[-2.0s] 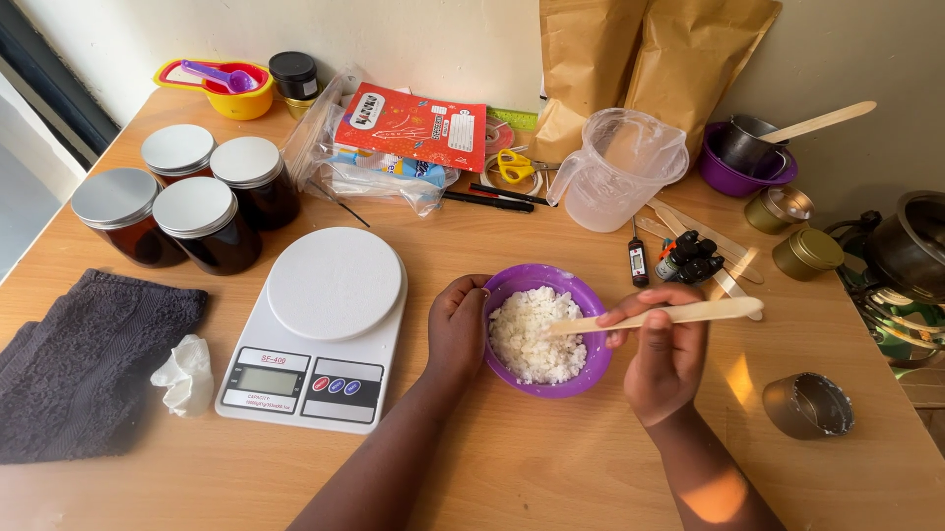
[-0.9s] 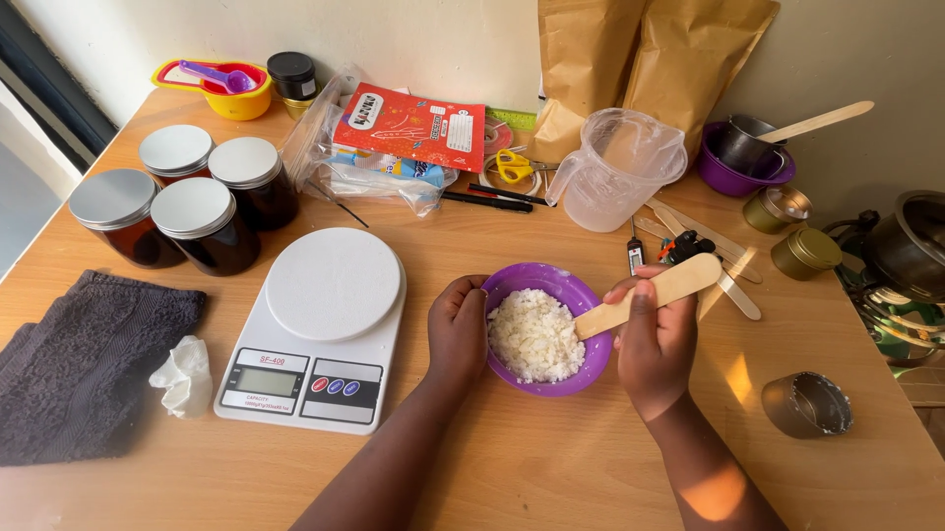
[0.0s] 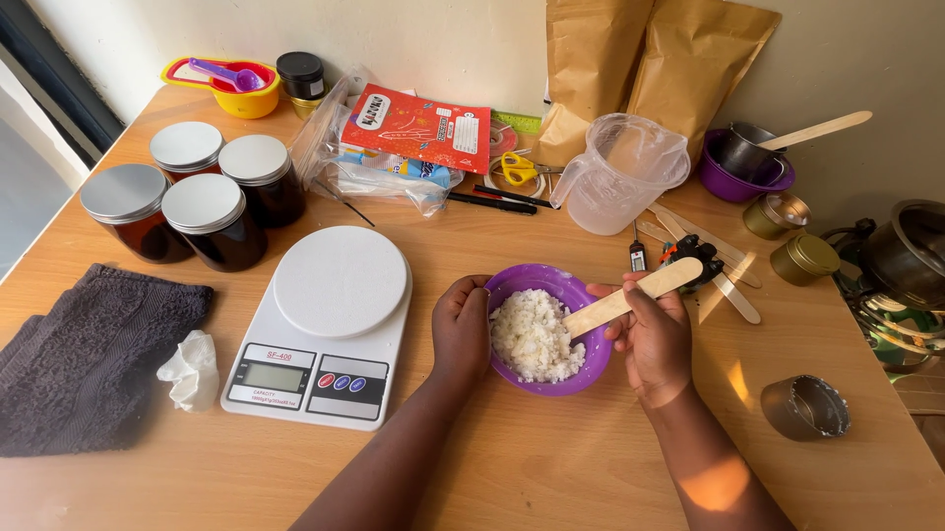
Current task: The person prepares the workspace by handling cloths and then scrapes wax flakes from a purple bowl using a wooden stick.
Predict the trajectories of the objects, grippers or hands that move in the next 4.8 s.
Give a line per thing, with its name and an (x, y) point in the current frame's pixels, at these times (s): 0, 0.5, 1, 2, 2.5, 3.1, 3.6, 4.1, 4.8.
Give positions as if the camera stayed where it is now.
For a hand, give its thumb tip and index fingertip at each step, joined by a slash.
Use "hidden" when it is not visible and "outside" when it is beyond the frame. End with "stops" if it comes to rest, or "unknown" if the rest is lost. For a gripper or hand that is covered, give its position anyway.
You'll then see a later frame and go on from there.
wooden stick: (632, 296) (630, 302) (640, 298) (631, 306) (646, 317) (621, 331) (658, 313) (654, 304) (632, 301)
right hand: (630, 287)/(633, 280) (632, 291)/(638, 283) (653, 284)/(657, 278) (637, 292)/(628, 295) (665, 300)/(659, 303) (602, 324)/(612, 320) (682, 313)/(654, 299) (672, 290)/(642, 294) (655, 283)/(634, 285)

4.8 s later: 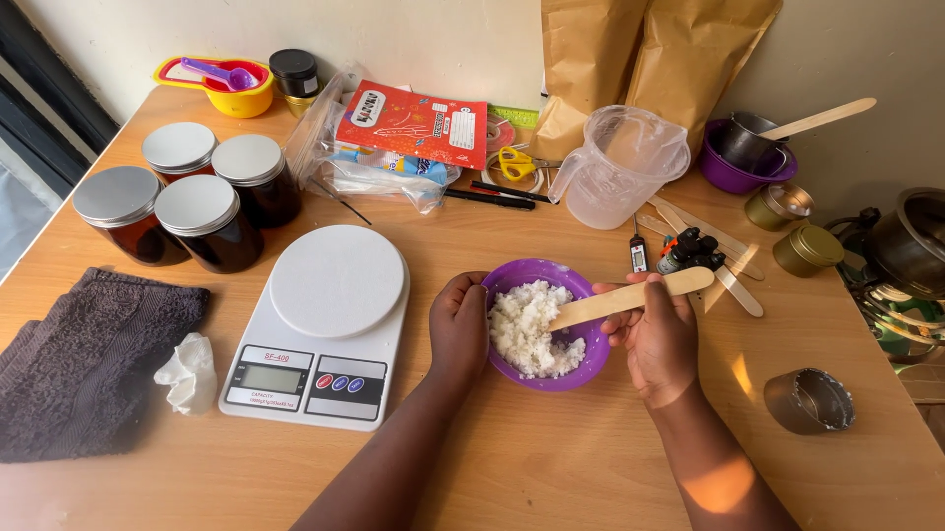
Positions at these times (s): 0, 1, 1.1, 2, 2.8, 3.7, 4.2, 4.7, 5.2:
wooden stick: (632, 296) (615, 299) (620, 302) (635, 300) (649, 291) (640, 295) (641, 287) (616, 310) (626, 335)
right hand: (654, 278)/(634, 280) (628, 289)/(613, 298) (630, 289)/(615, 301) (647, 283)/(634, 298) (654, 276)/(637, 284) (651, 280)/(644, 271) (671, 275)/(639, 275) (611, 303)/(610, 306) (643, 331)/(632, 294)

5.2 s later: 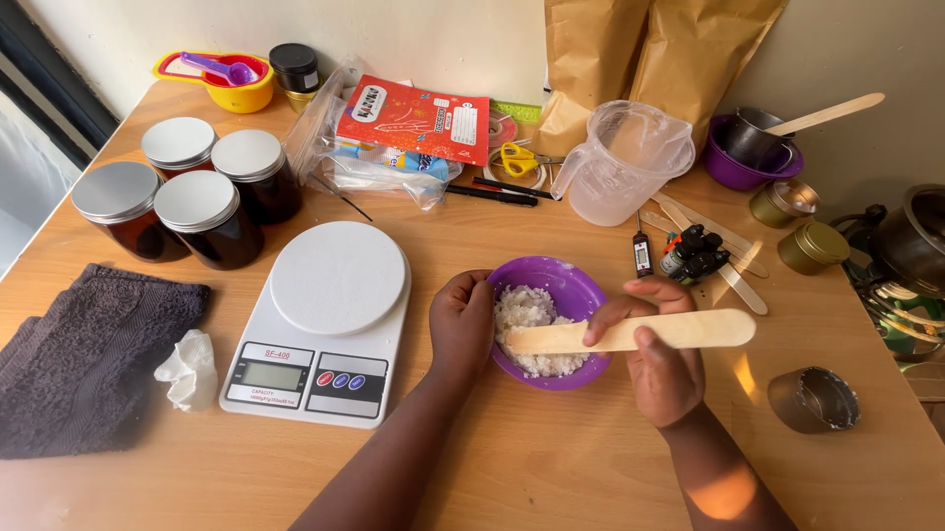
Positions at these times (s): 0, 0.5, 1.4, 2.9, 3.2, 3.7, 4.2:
wooden stick: (629, 333) (657, 334) (647, 323) (636, 306) (637, 305) (645, 298) (637, 292)
right hand: (646, 330)/(635, 292) (664, 331)/(654, 293) (648, 315)/(639, 294) (648, 282)/(642, 277) (655, 277)/(648, 281) (691, 268)/(673, 280) (660, 269)/(666, 247)

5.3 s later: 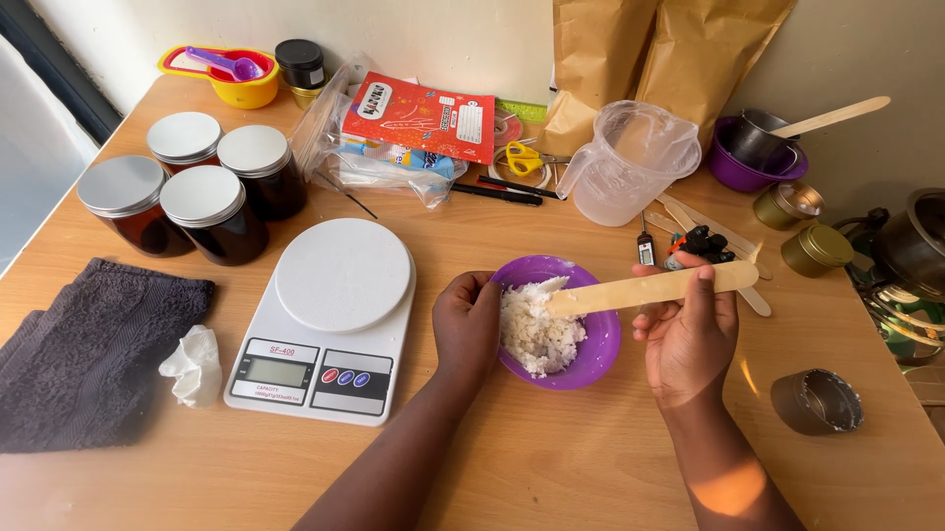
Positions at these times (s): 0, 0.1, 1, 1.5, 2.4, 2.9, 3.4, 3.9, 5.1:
wooden stick: (651, 289) (650, 287) (602, 332) (658, 328) (654, 327) (611, 352) (615, 365) (681, 308) (645, 301)
left hand: (495, 288)/(507, 286) (496, 287)/(507, 286) (496, 287)/(508, 284) (497, 289)/(506, 300) (494, 289)/(505, 284) (492, 291)/(510, 296) (488, 290)/(497, 306) (490, 287)/(497, 278) (488, 292)/(498, 274)
right hand: (708, 269)/(678, 259) (701, 272)/(681, 260) (616, 333)/(609, 309) (667, 327)/(664, 309) (664, 334)/(649, 310) (619, 353)/(602, 338) (606, 360)/(592, 358) (708, 308)/(700, 290) (646, 292)/(668, 292)

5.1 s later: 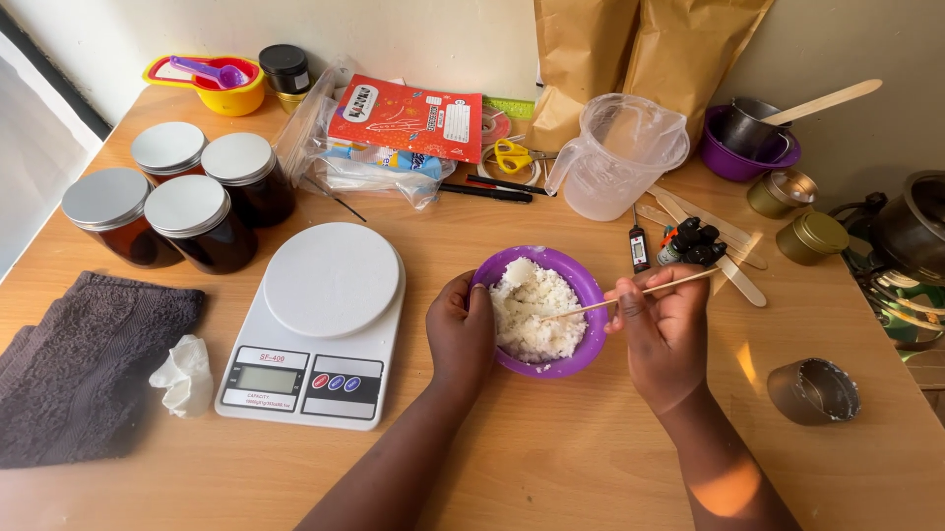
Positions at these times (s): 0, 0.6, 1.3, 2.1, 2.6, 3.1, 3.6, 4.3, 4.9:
wooden stick: (631, 295) (592, 317) (596, 316) (588, 325) (612, 327) (655, 316) (655, 316) (644, 308) (670, 297)
left hand: (475, 291)/(485, 273) (477, 289)/(492, 274) (484, 287)/(499, 275) (484, 286)/(502, 274) (485, 292)/(503, 282) (485, 289)/(503, 278) (484, 290)/(502, 279) (483, 289)/(501, 278) (486, 289)/(507, 284)
right hand: (631, 286)/(653, 285) (576, 313)/(605, 311) (597, 317)/(615, 310) (585, 330)/(603, 314) (600, 325)/(618, 317) (662, 313)/(663, 311) (668, 315)/(689, 291) (668, 306)/(656, 281) (715, 298)/(693, 281)

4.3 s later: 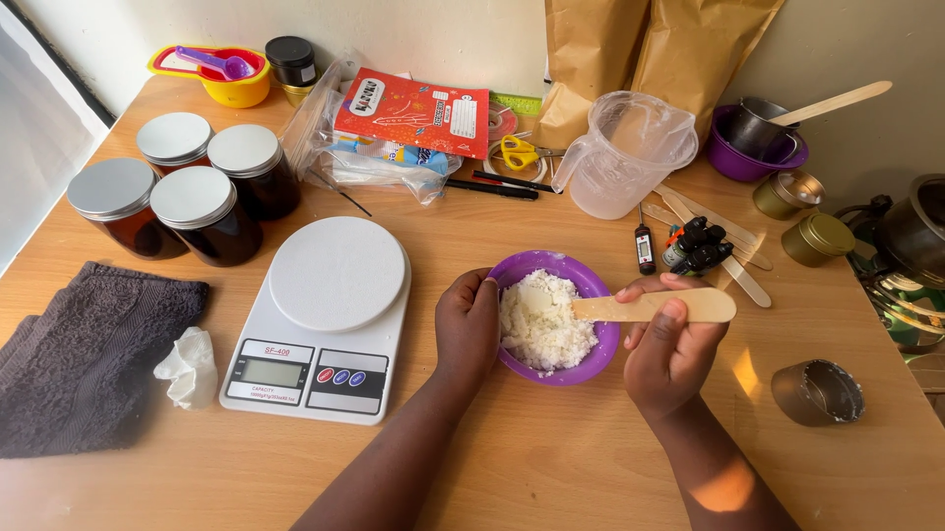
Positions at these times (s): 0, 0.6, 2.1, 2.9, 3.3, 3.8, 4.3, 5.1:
wooden stick: (653, 307) (679, 296) (615, 314) (635, 321) (637, 321) (612, 316) (634, 315) (634, 321)
purple bowl of white wax flakes: (552, 317) (554, 321) (560, 335) stops
left hand: (489, 286)/(508, 275) (492, 286)/(514, 281) (505, 295)/(525, 289) stops
right hand: (678, 305)/(666, 280) (725, 297)/(702, 281) (625, 309)/(620, 313) (654, 315)/(645, 318) (650, 318)/(643, 323) (614, 315)/(611, 320) (645, 316)/(639, 317) (649, 313)/(645, 320)

